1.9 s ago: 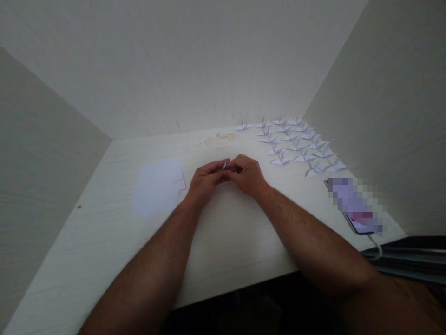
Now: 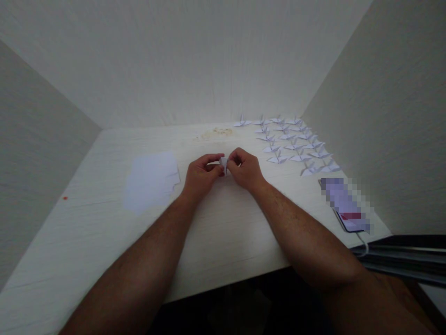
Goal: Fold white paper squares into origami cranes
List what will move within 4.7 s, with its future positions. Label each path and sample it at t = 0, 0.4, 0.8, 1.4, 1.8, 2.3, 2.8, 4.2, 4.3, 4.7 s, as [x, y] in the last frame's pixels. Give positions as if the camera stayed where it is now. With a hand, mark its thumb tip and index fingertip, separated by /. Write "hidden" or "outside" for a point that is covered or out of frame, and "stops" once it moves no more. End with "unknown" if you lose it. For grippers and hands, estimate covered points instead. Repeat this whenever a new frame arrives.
left hand: [226, 167]/[224, 156] [227, 164]/[224, 155] [228, 167]/[225, 154] [224, 165]/[225, 155] [220, 164]/[222, 156] [217, 164]/[218, 155] [222, 167]/[226, 162] [222, 159]/[221, 158] stops
right hand: [228, 162]/[231, 165] [224, 163]/[225, 163] [225, 160]/[226, 162] [227, 164]/[227, 163] [229, 164]/[226, 161] [223, 166]/[226, 162] [229, 164]/[222, 163] [225, 160]/[228, 158] stops

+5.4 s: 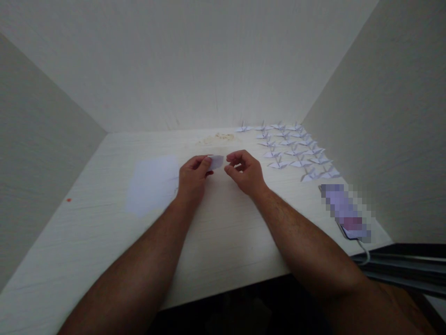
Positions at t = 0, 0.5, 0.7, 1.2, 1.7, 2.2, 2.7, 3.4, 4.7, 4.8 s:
partly folded white paper crane: [216, 162] [219, 166] [220, 169] [219, 169] [222, 169] [224, 171] [225, 172] [223, 172] [219, 167] [219, 168]
left hand: [212, 158]/[211, 159] [221, 166]/[213, 165] [224, 170]/[219, 164] [224, 170]/[221, 168] [221, 168]/[221, 164] [217, 167]/[221, 163] [214, 165]/[215, 164] [215, 165]/[215, 165] [219, 163]/[217, 166] [216, 162]/[213, 170]
right hand: [224, 167]/[228, 160] [224, 165]/[226, 165] [224, 167]/[226, 166] [222, 168]/[224, 167] [223, 168]/[227, 167] [225, 167]/[229, 167] [226, 168]/[230, 168] [225, 168]/[230, 169] [222, 171]/[226, 176] [221, 172]/[226, 177]

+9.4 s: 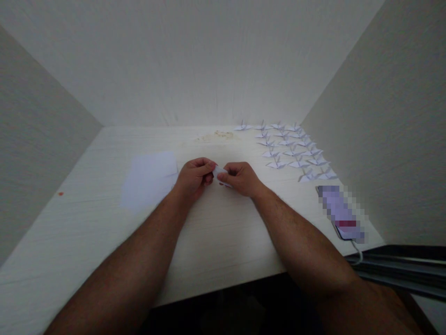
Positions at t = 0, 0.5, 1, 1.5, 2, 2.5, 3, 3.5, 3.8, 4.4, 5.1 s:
partly folded white paper crane: [217, 172] [216, 170] [216, 165] [217, 160] [215, 159] [217, 158] [220, 163] [219, 161] [222, 163] [222, 168] [221, 161]
left hand: [217, 165]/[213, 168] [212, 162]/[212, 164] [210, 155]/[209, 164] [219, 163]/[211, 171] [215, 159]/[211, 167] [219, 161]/[207, 161] [219, 161]/[211, 160] [218, 160]/[214, 162] [223, 164]/[219, 157] [219, 169]/[217, 166] [222, 163]/[217, 166]
right hand: [216, 176]/[222, 182] [216, 172]/[222, 179] [220, 167]/[225, 173] [220, 165]/[225, 172] [219, 167]/[223, 173] [221, 165]/[227, 171] [221, 170]/[223, 170] [224, 165]/[223, 157] [223, 165]/[229, 163] [224, 169]/[224, 168] [224, 168]/[225, 164]

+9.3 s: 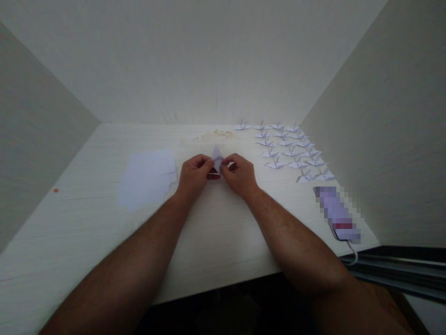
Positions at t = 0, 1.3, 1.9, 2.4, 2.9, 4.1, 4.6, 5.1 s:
left hand: [217, 160]/[214, 165] [224, 167]/[220, 157] [221, 166]/[218, 151] [224, 167]/[221, 155] [217, 169]/[219, 158] [220, 168]/[220, 166] [219, 167]/[218, 168] [216, 169]/[211, 150]
right hand: [221, 166]/[223, 166] [221, 167]/[223, 170] [223, 165]/[224, 168] [223, 163]/[224, 167] [228, 160]/[228, 161] [224, 163]/[225, 167] [220, 165]/[223, 167] [216, 174]/[219, 166]

